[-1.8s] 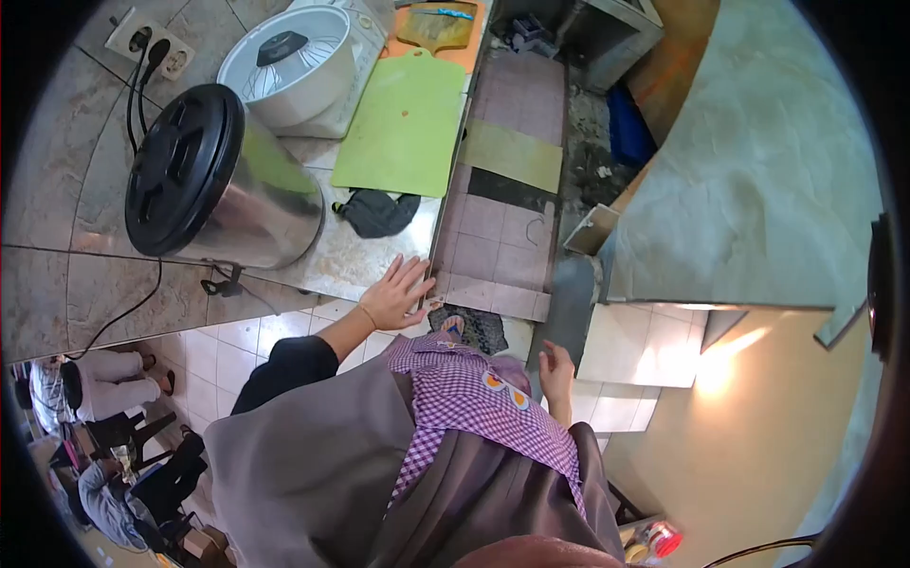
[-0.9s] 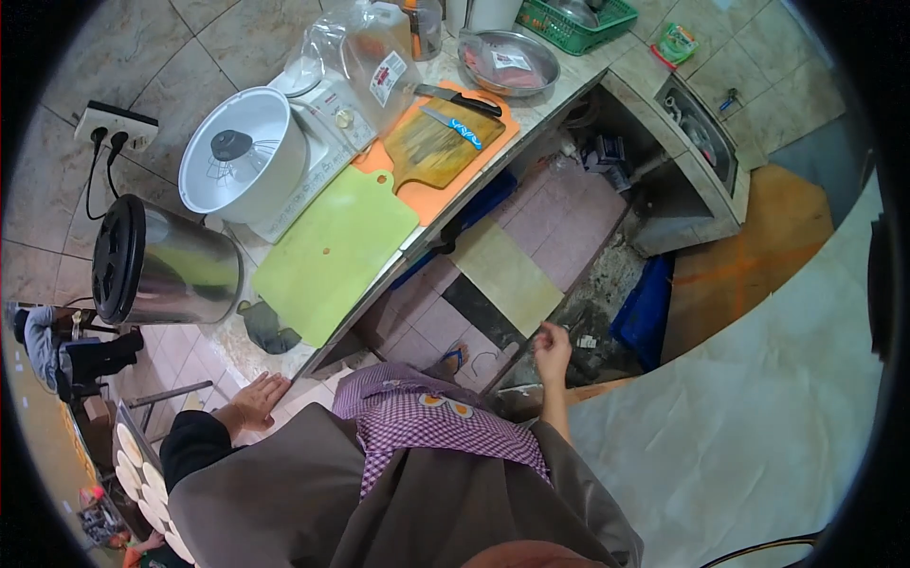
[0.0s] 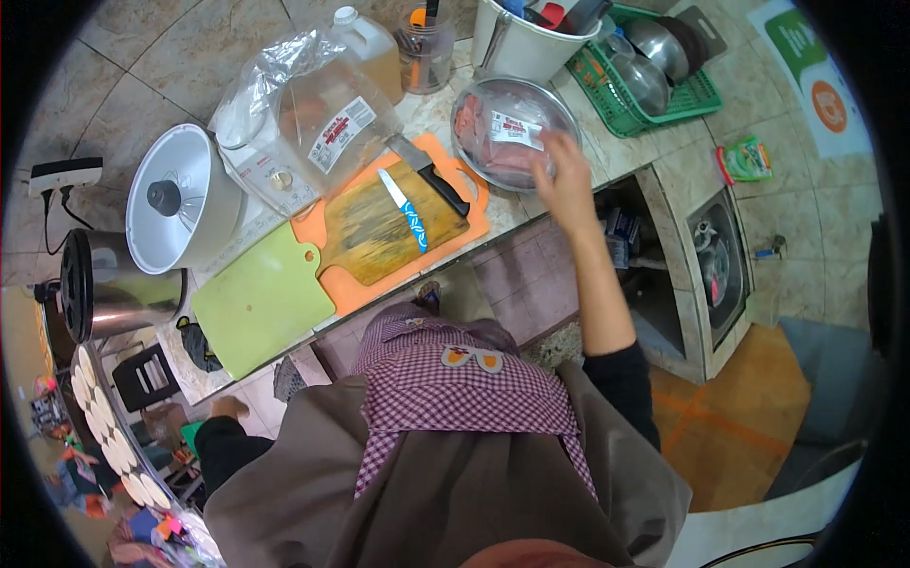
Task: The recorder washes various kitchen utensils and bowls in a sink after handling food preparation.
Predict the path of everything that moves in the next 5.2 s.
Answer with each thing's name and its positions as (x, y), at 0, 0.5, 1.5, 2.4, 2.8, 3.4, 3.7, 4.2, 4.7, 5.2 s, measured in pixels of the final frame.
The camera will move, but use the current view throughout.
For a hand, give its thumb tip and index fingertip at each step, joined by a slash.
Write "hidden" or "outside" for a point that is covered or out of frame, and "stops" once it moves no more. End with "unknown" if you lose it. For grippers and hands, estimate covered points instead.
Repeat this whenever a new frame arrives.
metal slotted tongs: (495, 41) (490, 45) (538, 112) (436, 197) (404, 237) (401, 176) (452, 90) (436, 98) (394, 118) (388, 125)
small steel bowl: (655, 48) (655, 48) (655, 48) (652, 46) (660, 44) (672, 46) (678, 47) (666, 53) (654, 48) (654, 48)
left hand: (279, 394)/(273, 390) (403, 339)/(395, 352) (514, 95)/(544, 99) (429, 160)/(424, 152) (400, 200)/(394, 190) (409, 136)/(405, 133) (467, 52)/(466, 50) (431, 58)/(444, 65) (402, 94)/(399, 92) (400, 104)/(397, 103)
right hand: (536, 156)/(542, 136) (488, 22)/(503, 11) (578, 171)/(575, 145) (633, 51)/(641, 29) (658, 38)/(663, 21) (649, 50)/(648, 46) (664, 46)/(663, 41) (656, 53)/(660, 42) (570, 35)/(562, 22) (441, 48)/(427, 32)

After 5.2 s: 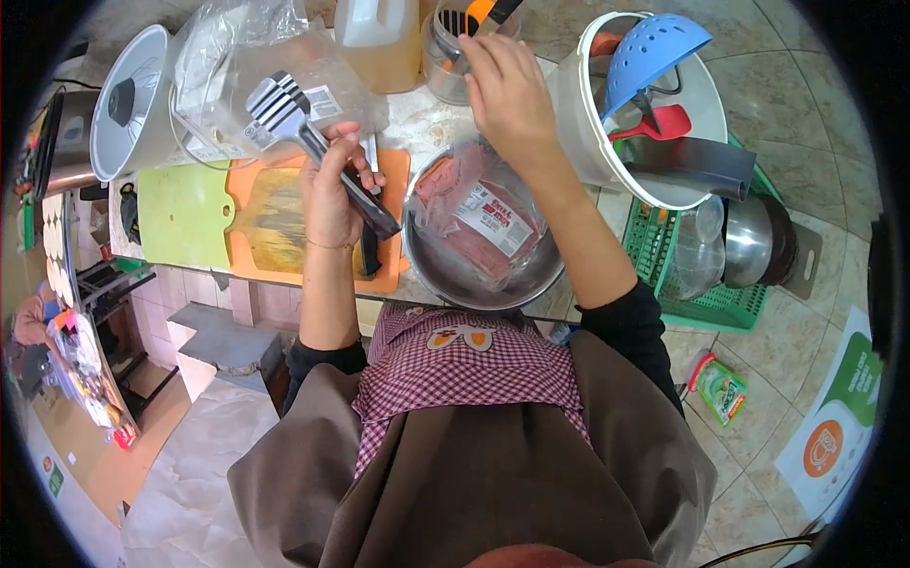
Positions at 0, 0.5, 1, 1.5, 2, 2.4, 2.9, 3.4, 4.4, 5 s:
metal slotted tongs: (324, 153) (396, 102) (413, 99) (450, 84) (466, 77) (481, 92) (512, 133) (515, 124) (478, 87) (470, 84)
clear plastic utensil jar: (464, 57) (471, 89) (487, 97) (508, 99) (507, 95) (476, 78) (490, 88) (490, 86) (493, 84) (509, 94)
white plastic spoon: hidden hidden hidden hidden hidden hidden hidden hidden (503, 143) (557, 159)
left hand: (348, 136)/(355, 125) (442, 99)/(424, 77) (454, 104)/(441, 78) (484, 114)/(477, 87) (486, 115)/(482, 90) (488, 128)/(480, 102) (500, 152)/(491, 136) (501, 152)/(498, 122) (479, 122)/(469, 113) (464, 105)/(461, 89)
right hand: (474, 76)/(467, 44) (471, 150)/(466, 127) (460, 164)/(483, 110) (527, 159)/(516, 120) (522, 123)/(506, 103) (509, 116)/(501, 109) (497, 113)/(499, 82) (511, 105)/(507, 89) (514, 143)/(492, 115) (562, 156)/(568, 146)

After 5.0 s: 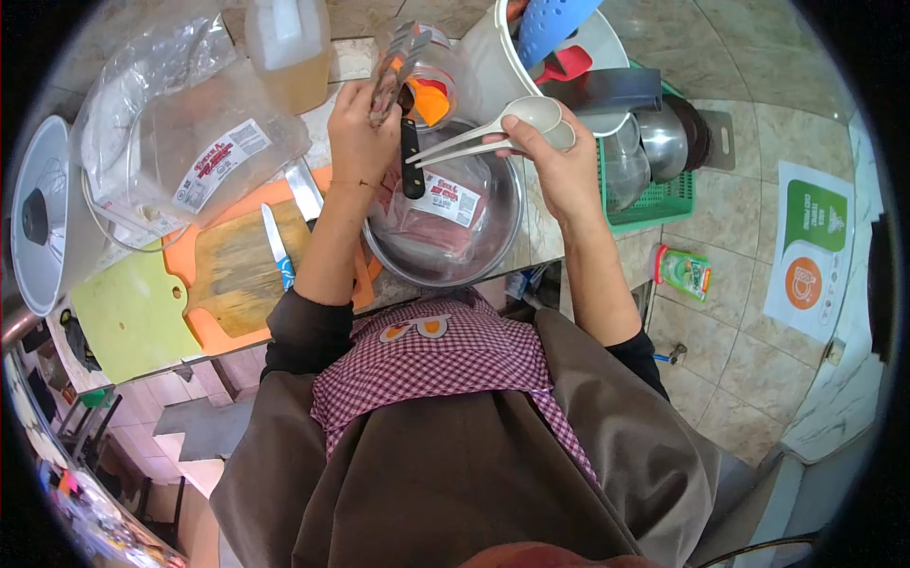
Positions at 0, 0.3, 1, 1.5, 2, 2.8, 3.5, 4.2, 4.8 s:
metal slotted tongs: (394, 78) (383, 70) (354, 70) (397, 81) (380, 82) (420, 98) (382, 65) (282, 118) (412, 233)
clear plastic utensil jar: (427, 78) (417, 80) (409, 68) (410, 66) (401, 66) (403, 66) (411, 68) (400, 73) (400, 72)
white plastic spoon: (505, 124) (526, 135) (447, 127) hidden hidden hidden (439, 113) (442, 79) (447, 64)
white plastic spoon: (509, 145) (502, 160) hidden hidden hidden hidden hidden hidden (410, 72)
left hand: (392, 99)/(386, 85) (385, 102)/(379, 82) (373, 92)/(366, 83) (411, 107)/(399, 102) (396, 105)/(384, 105) (424, 126)/(415, 111) (382, 101)/(372, 82) (295, 108)/(313, 81) (443, 240)/(454, 219)
right hand: (511, 119)/(510, 109) (543, 132)/(518, 122) (471, 133)/(446, 98) (469, 113)/(440, 79) (462, 108)/(438, 88) (445, 122)/(448, 118) (448, 121)/(431, 107) (433, 88)/(440, 70) (434, 70)/(442, 50)

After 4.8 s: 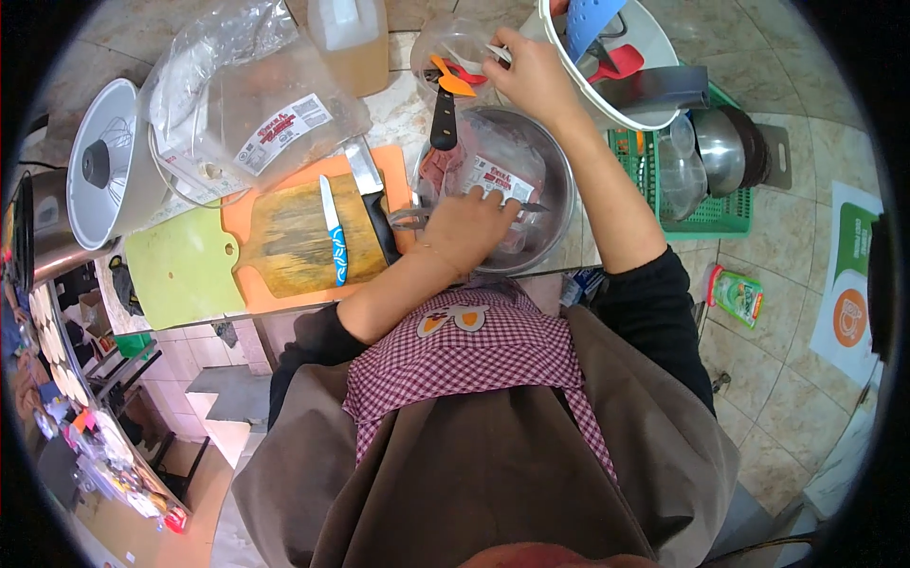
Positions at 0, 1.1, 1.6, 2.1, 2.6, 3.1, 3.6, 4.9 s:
metal slotted tongs: (462, 214) (456, 271) (436, 261) (478, 231) (497, 218) (475, 285) (326, 399) (168, 458)
clear plastic utensil jar: (455, 60) (443, 35) (451, 37) (451, 37) (451, 37) (451, 37) (451, 37) hidden
white plastic spoon: (499, 54) outside hidden hidden hidden (584, 223) (346, 459) (159, 457)
left hand: (491, 224)/(504, 205) (466, 283)/(460, 259) (443, 278)/(435, 264) (495, 247)/(486, 236) (517, 226)/(504, 226) (501, 309)/(455, 268) (385, 422)/(356, 394) (164, 450)/(170, 447)
right hand: (486, 59)/(494, 41) (469, 15)/(477, 17) (506, 121)/(495, 79) (588, 206)/(584, 198) (587, 207)/(588, 207) (615, 177)/(551, 179) (337, 460)/(301, 438) (138, 462)/(141, 460)

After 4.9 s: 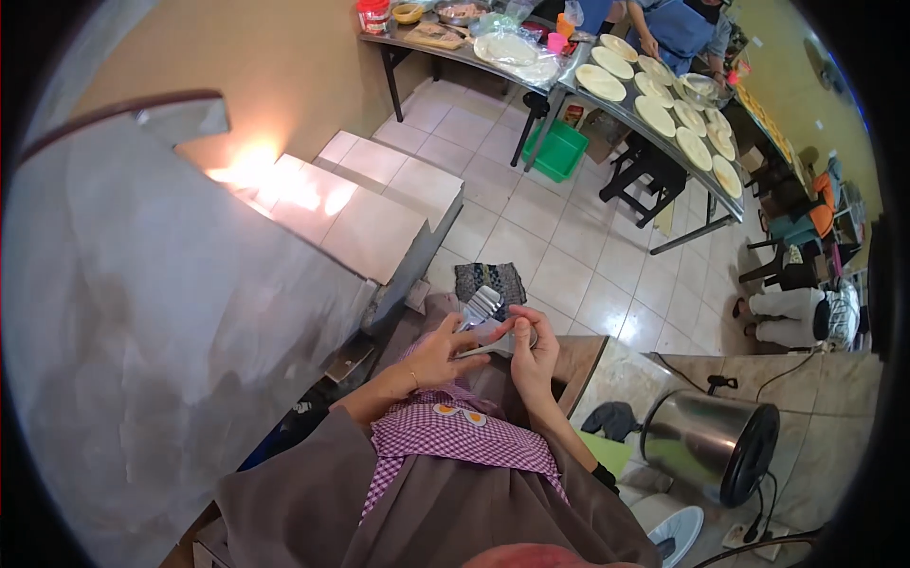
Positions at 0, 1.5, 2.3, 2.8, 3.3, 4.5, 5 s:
metal slotted tongs: (466, 321) (554, 105) (559, 51) (564, 48) (536, 45) (543, 46) (554, 37)
white plastic spoon: (486, 348) (577, 107) (571, 46) (554, 39) (538, 34) (548, 37) (569, 36)
left hand: (485, 362)/(475, 351) (565, 116)/(560, 122) (566, 57)/(563, 65) (572, 52)/(574, 60) (537, 38)/(543, 43) (546, 39)/(550, 46) (564, 38)/(564, 46)
right hand: (521, 318)/(513, 309) (589, 89)/(585, 89) (581, 32)/(576, 33) (575, 28)/(568, 30) (595, 25)/(598, 30) (605, 23)/(607, 32) (585, 23)/(584, 24)

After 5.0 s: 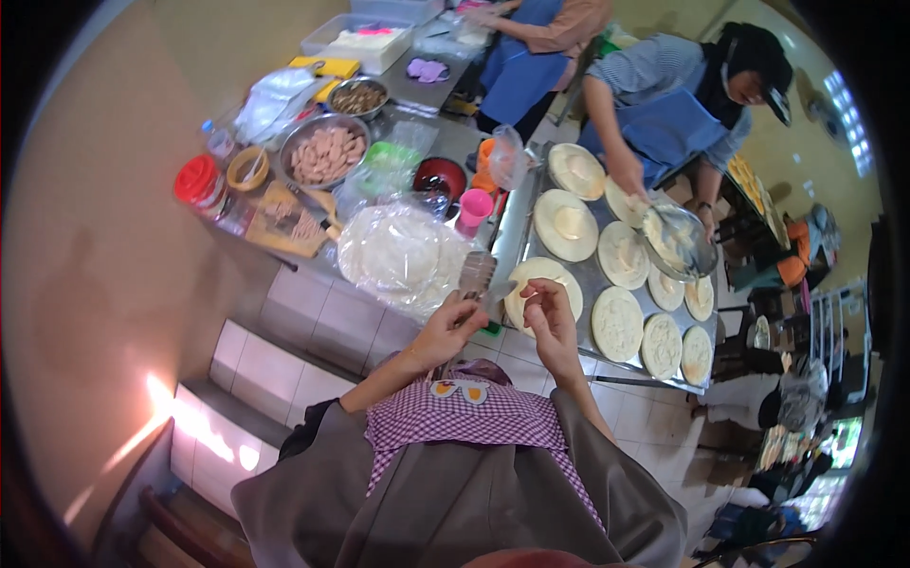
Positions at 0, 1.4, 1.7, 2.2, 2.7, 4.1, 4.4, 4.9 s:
metal slotted tongs: (464, 305) (552, 331) (585, 376) (654, 443) (687, 460) (755, 428) (768, 440) (737, 422)
white plastic spoon: (493, 295) (573, 330) (605, 376) (674, 438) (696, 466) (766, 418) (777, 435) hidden
left hand: (482, 313)/(482, 324) (563, 338)/(555, 345) (594, 384)/(586, 391) (658, 448)/(651, 451) (693, 465)/(685, 467) (764, 420)/(760, 424) (775, 437)/(771, 440) (742, 421)/(739, 423)
right hand: (530, 305)/(529, 288) (463, 443)/(466, 439) (502, 448)/(502, 441) (607, 480)/(601, 467) unknown

